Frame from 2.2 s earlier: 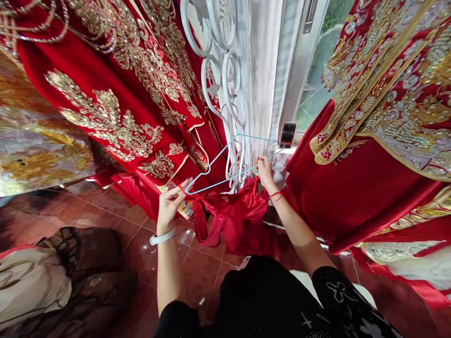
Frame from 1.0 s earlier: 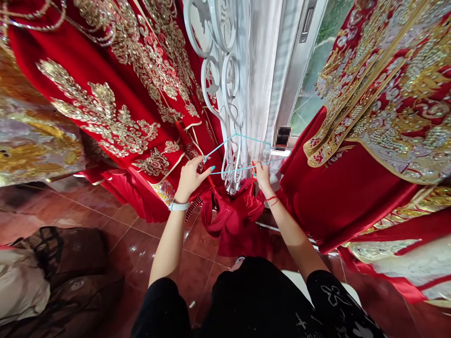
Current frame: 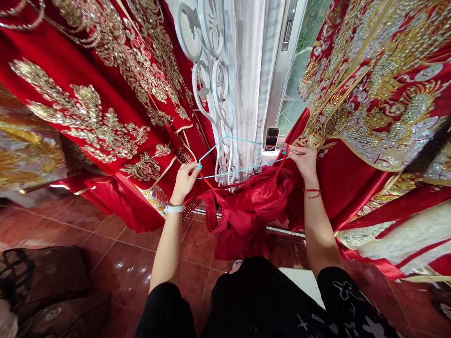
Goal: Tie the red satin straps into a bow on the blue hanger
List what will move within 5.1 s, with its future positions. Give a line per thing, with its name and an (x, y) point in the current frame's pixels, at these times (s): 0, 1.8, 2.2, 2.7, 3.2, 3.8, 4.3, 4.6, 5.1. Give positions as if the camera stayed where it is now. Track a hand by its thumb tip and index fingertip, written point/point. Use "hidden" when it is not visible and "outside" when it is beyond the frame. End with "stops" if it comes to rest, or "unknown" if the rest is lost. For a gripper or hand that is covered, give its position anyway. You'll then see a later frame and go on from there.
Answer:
light blue wire hanger: (235, 155) (230, 155) (230, 156) (228, 156) (228, 154) (229, 152) (225, 151) (226, 152) (229, 152)
red satin dress with straps: (245, 210) (236, 215) (235, 216) (234, 217) (235, 215) (235, 210) (238, 207) (243, 209) (248, 206)
left hand: (201, 167)/(202, 170) (195, 222)/(188, 226) (189, 205)/(194, 209) (187, 185)/(184, 177) (198, 172)/(198, 175) (197, 173)/(195, 172) (244, 188)/(242, 178) (255, 167)/(251, 163) (257, 158)/(258, 157)
right hand: (284, 151)/(286, 146) (230, 165)/(230, 173) (233, 167)/(233, 177) (232, 169)/(228, 176) (213, 188)/(210, 181) (248, 175)/(248, 171) unknown

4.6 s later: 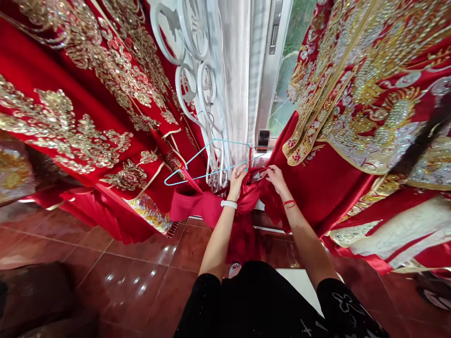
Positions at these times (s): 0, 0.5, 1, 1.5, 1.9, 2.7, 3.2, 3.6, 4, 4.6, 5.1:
red satin dress with straps: (237, 214) (242, 211) (234, 209) (228, 209) (225, 214) (215, 214) (216, 213) (221, 213) (224, 214) (233, 208) (237, 209)
left hand: (247, 171)/(243, 167) (249, 162)/(250, 161) (247, 164)/(251, 163) (225, 185)/(226, 181) (185, 193)/(181, 185) (179, 187)/(177, 182) (193, 178)/(192, 173) (199, 174)/(194, 168) (196, 177)/(189, 165) (253, 162)/(247, 154) (252, 162)/(249, 160)
right hand: (265, 171)/(266, 171) (275, 165)/(275, 161) (254, 152)/(254, 149) (257, 162)/(257, 154) (213, 178)/(206, 169) (192, 184)/(191, 184) (197, 184)/(195, 187) (201, 180)/(197, 185) (265, 158)/(263, 156) (269, 167)/(269, 166) (275, 150)/(274, 149)

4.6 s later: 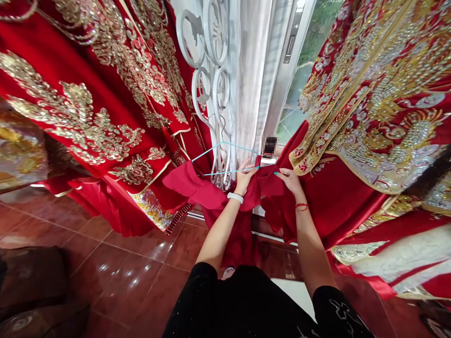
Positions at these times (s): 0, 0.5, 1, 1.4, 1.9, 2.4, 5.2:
red satin dress with straps: (234, 212) (238, 214) (241, 212) (238, 209) (231, 212) (227, 215) (221, 216)
left hand: (258, 168)/(252, 159) (257, 167)/(255, 165) (258, 167)/(256, 165) (258, 167)/(256, 165) (248, 171)/(250, 168) (190, 178)/(200, 177) (140, 251)/(135, 246)
right hand: (274, 174)/(273, 173) (281, 158)/(280, 156) (278, 152)/(276, 153) (264, 149)/(260, 151) (257, 156)/(251, 152) (251, 165)/(251, 154) (260, 197)/(268, 187)

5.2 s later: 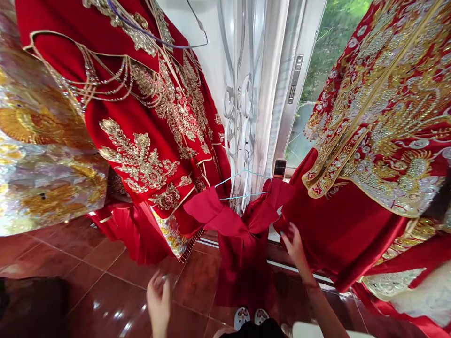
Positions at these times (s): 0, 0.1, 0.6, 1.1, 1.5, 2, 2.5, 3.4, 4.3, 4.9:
light blue wire hanger: (246, 184) (246, 184) (246, 184) (246, 185) (258, 178) (260, 178) (276, 181) (263, 178) (268, 183) (265, 189)
red satin dress with straps: (244, 239) (244, 239) (247, 238) (248, 239) (252, 243) (252, 247) (253, 249) (253, 252) (255, 256) (254, 257)
left hand: (168, 277)/(162, 271) (194, 236)/(181, 227) (213, 193)/(212, 184) (207, 194)/(209, 185) (230, 205)/(231, 204) (235, 204)/(236, 197) (231, 205)/(232, 192) (235, 203)/(237, 204) (238, 205)/(236, 207) (235, 202)/(232, 206)
right hand: (281, 220)/(287, 209) (275, 203)/(286, 192) (276, 183)/(272, 177) (282, 180)/(275, 178) (283, 197)/(278, 187) (268, 200)/(267, 185) (270, 206)/(273, 196) (257, 204)/(247, 198) (259, 207)/(250, 202) (258, 207)/(250, 203)

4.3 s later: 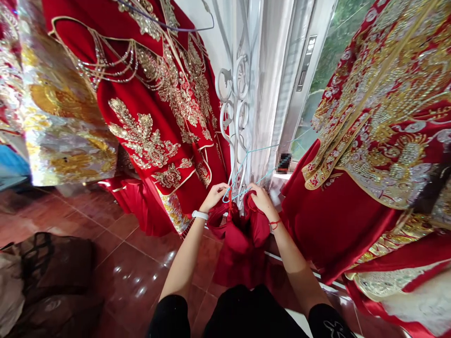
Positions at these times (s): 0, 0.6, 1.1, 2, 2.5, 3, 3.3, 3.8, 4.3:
light blue wire hanger: (255, 167) (250, 172) (233, 167) stops
red satin dress with straps: (242, 238) (241, 239) (234, 240) (237, 244) (237, 246) (239, 242) (239, 242) (233, 238) (229, 234)
left hand: (231, 190)/(230, 192) (228, 186)/(226, 190) (206, 203)/(197, 203) (207, 213)/(196, 208) (208, 212)/(199, 208) (202, 215)/(198, 224) (203, 219)/(204, 216) (204, 217)/(200, 208) (198, 201)/(195, 193)
right hand: (253, 195)/(244, 189) (252, 195)/(244, 190) (252, 197)/(246, 186) (276, 206)/(269, 202) (280, 209)/(274, 206) (272, 202)/(276, 199) (265, 200)/(275, 200) (253, 187)/(251, 189) (251, 180)/(251, 181)

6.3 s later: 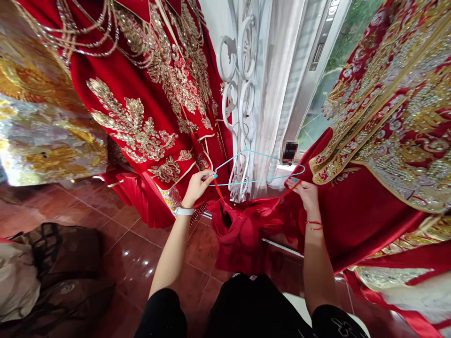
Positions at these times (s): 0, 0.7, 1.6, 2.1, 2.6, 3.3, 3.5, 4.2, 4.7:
red satin dress with straps: (242, 233) (251, 224) (250, 226) (243, 230) (239, 233) (238, 235) (237, 232) (239, 230) (239, 228)
left hand: (216, 176)/(217, 177) (218, 177)/(216, 178) (217, 181)/(212, 170) (208, 226)/(209, 229) (199, 209)/(196, 213) (198, 200)/(198, 191) (198, 192)/(198, 182) (214, 185)/(213, 182) (209, 183)/(203, 170)
right hand: (292, 181)/(292, 180) (290, 165)/(289, 167) (285, 169)/(282, 162) (248, 194)/(247, 190) (244, 181)/(244, 183) (244, 182)/(246, 187) stops

